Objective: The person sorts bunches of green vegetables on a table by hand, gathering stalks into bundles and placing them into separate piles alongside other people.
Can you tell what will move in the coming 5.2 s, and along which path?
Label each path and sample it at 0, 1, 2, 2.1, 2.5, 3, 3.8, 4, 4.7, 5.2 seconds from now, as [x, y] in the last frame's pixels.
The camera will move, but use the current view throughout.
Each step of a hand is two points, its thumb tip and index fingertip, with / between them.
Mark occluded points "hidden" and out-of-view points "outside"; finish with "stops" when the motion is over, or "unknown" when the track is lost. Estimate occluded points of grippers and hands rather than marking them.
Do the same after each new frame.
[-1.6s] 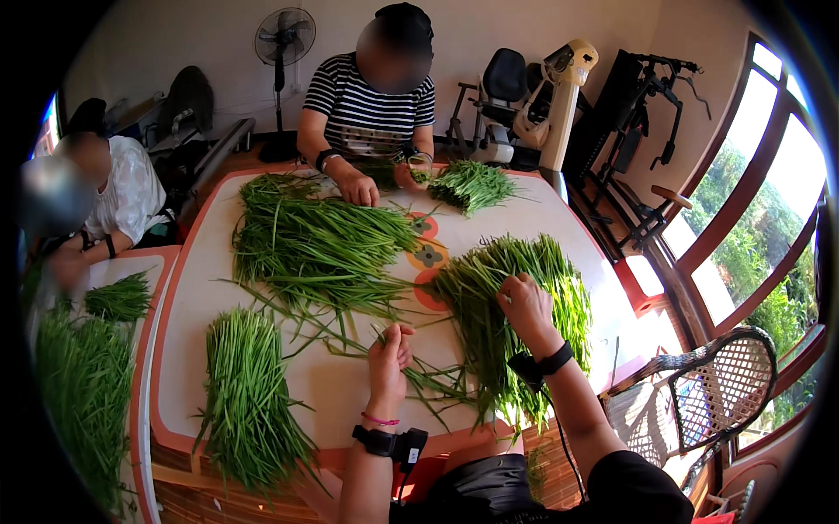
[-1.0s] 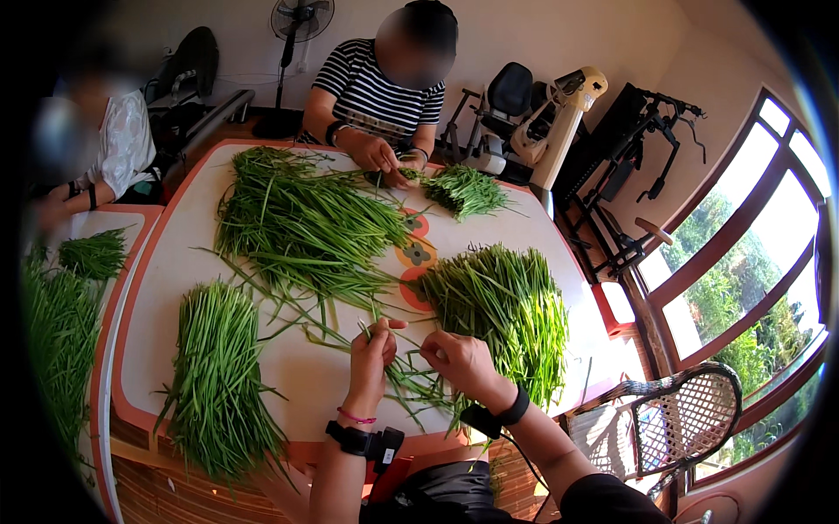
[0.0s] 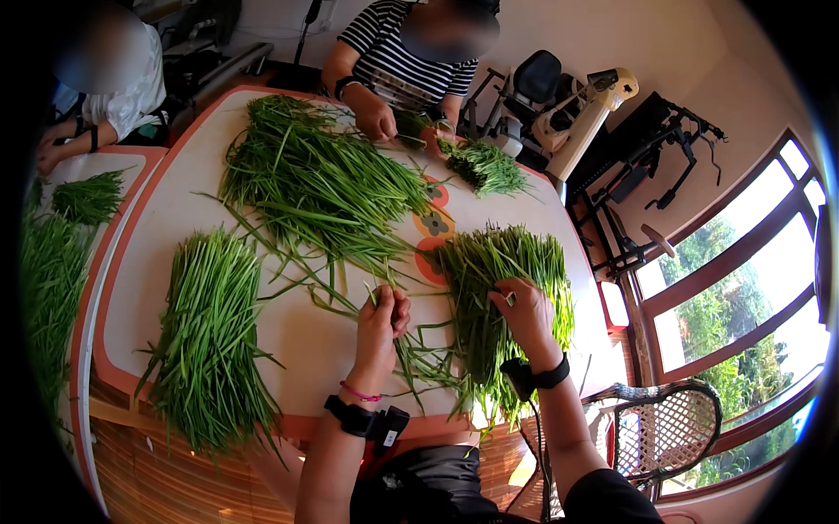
left hand: [386, 284]/[399, 301] [396, 288]/[408, 307] [410, 292]/[422, 293] [390, 285]/[405, 295] [385, 283]/[394, 297] [410, 294]/[415, 293] [411, 294]/[419, 292] [406, 291]/[417, 295] [396, 290]/[408, 297] [371, 280]/[383, 297]
right hand: [496, 295]/[502, 288] [490, 278]/[498, 275] [429, 307]/[435, 302] [422, 312]/[432, 308] [485, 280]/[493, 275] [460, 292]/[467, 290] [434, 312]/[444, 303] [441, 309]/[446, 304] [411, 322]/[418, 317] [475, 322]/[481, 317]

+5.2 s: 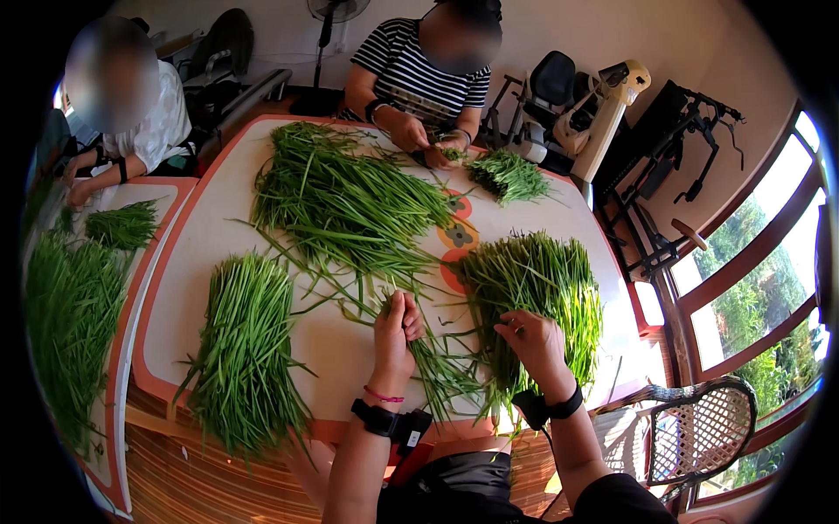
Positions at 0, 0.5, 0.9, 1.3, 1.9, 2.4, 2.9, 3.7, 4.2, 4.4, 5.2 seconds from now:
left hand: [397, 292]/[410, 307] [437, 305]/[446, 310] [422, 300]/[435, 301] [425, 300]/[439, 304] [444, 310]/[451, 320] [428, 302]/[438, 320] [424, 299]/[436, 314] [424, 299]/[435, 315] [423, 297]/[435, 313] [429, 298]/[437, 309] [389, 289]/[404, 290]
right hand: [499, 328]/[506, 322] [508, 309]/[513, 308] [459, 336]/[467, 331] [437, 327]/[444, 316] [483, 293]/[489, 291] [512, 276]/[520, 274] [509, 274]/[515, 268] [497, 273]/[507, 275] [492, 279]/[503, 273] [490, 280]/[495, 280] [435, 364]/[441, 359]

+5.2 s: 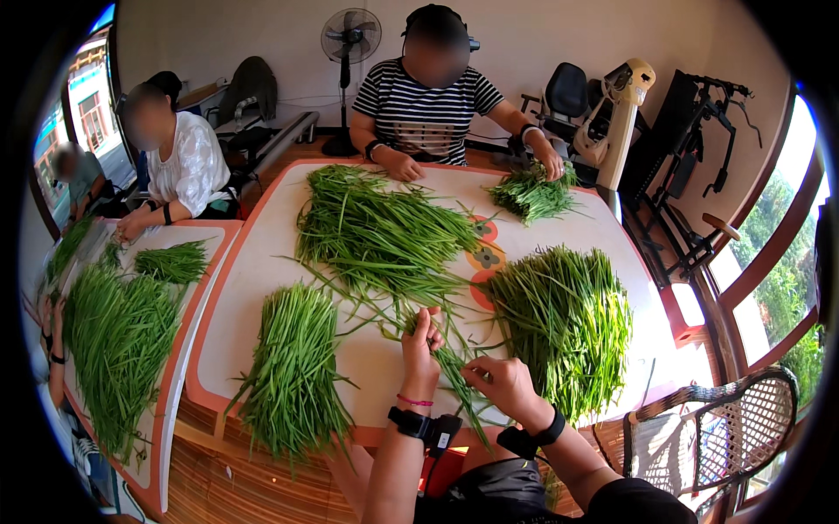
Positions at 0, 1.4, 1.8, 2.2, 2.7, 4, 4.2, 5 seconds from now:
small bunch of green chive stalks: [446, 359] [442, 377] [467, 411] [426, 431] [472, 408] [466, 347] [467, 346] [471, 353]
left hand: [422, 309]/[436, 310] [415, 315]/[432, 323] [418, 305]/[447, 322] [335, 304]/[374, 315] [398, 286]/[430, 300] [443, 295]/[446, 298] [445, 290]/[451, 295] [478, 297]/[475, 304]
right hand: [466, 374]/[471, 370] [502, 429]/[496, 428] [512, 451]/[503, 450] [524, 452]/[513, 454] [531, 459]/[521, 458] [569, 323]/[571, 308] [529, 287]/[538, 275] [482, 297]/[482, 289]

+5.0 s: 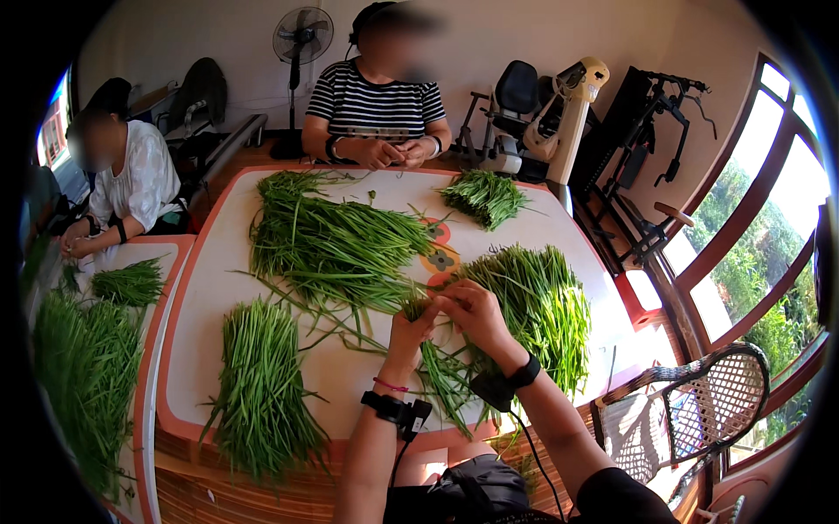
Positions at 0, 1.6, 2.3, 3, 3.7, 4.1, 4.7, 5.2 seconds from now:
left hand: [436, 304]/[433, 311] [426, 309]/[431, 320] [415, 301]/[423, 314] [445, 316]/[441, 327] [406, 296]/[417, 304] [428, 306]/[433, 315] stops
right hand: [440, 304]/[440, 296] [448, 340]/[453, 338] [494, 308]/[503, 306] [465, 342]/[471, 338] [497, 310]/[497, 308] [452, 334]/[454, 334] [467, 336]/[473, 333] [455, 332]/[467, 338]

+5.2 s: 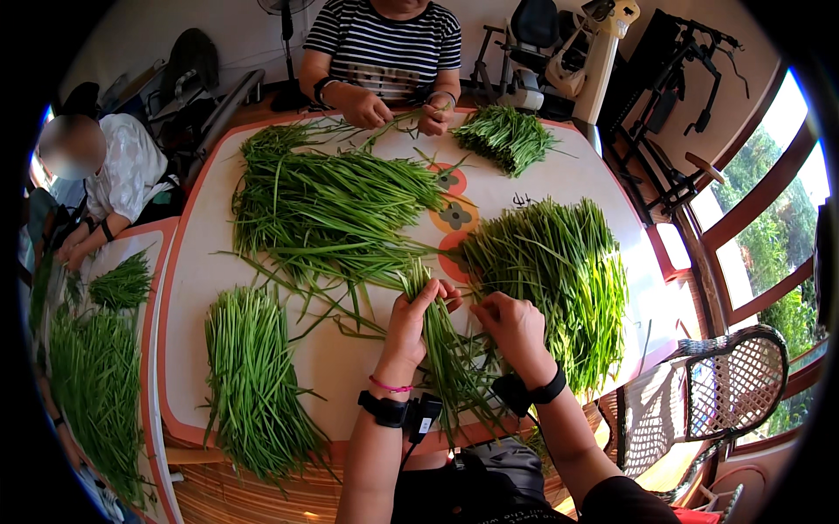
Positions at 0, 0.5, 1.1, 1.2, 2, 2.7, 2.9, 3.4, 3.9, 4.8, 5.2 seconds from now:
left hand: [432, 279]/[441, 293] [453, 292]/[450, 296] [440, 283]/[448, 292] [437, 283]/[445, 291] [444, 286]/[446, 297] [441, 284]/[449, 296] [440, 284]/[447, 297] [436, 285]/[441, 296] [434, 284]/[442, 297] [424, 277]/[435, 285] [407, 276]/[416, 279]
right hand: [474, 309]/[488, 314] [470, 315]/[482, 318] [489, 309]/[496, 307] [489, 310]/[497, 309] [468, 318]/[473, 317] [488, 310]/[495, 308] [550, 275]/[561, 267] [561, 285]/[570, 278] [551, 290]/[559, 281] [485, 330]/[493, 323] [489, 351]/[498, 341]

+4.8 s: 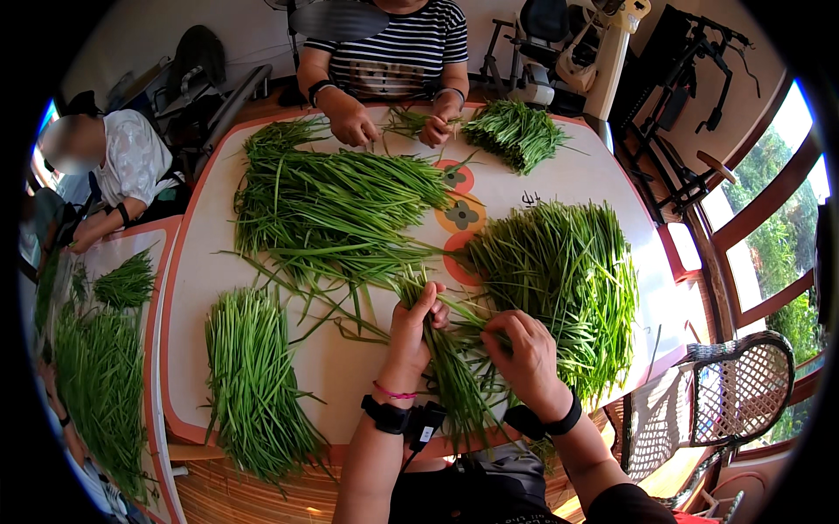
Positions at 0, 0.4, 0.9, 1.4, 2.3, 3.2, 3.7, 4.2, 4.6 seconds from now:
left hand: [427, 280]/[439, 287] [409, 278]/[419, 282] [463, 311]/[453, 306] [456, 305]/[459, 308] [439, 290]/[448, 299] [456, 301]/[453, 302] [440, 290]/[448, 298] [446, 292]/[455, 297] [457, 300]/[461, 305]
right hand: [489, 335]/[497, 329] [492, 357]/[502, 348] [477, 326]/[478, 314] [613, 300]/[609, 298] [505, 335]/[523, 333] [477, 367]/[488, 363] [509, 341]/[517, 335] [516, 319]/[523, 317] [491, 328]/[500, 326]

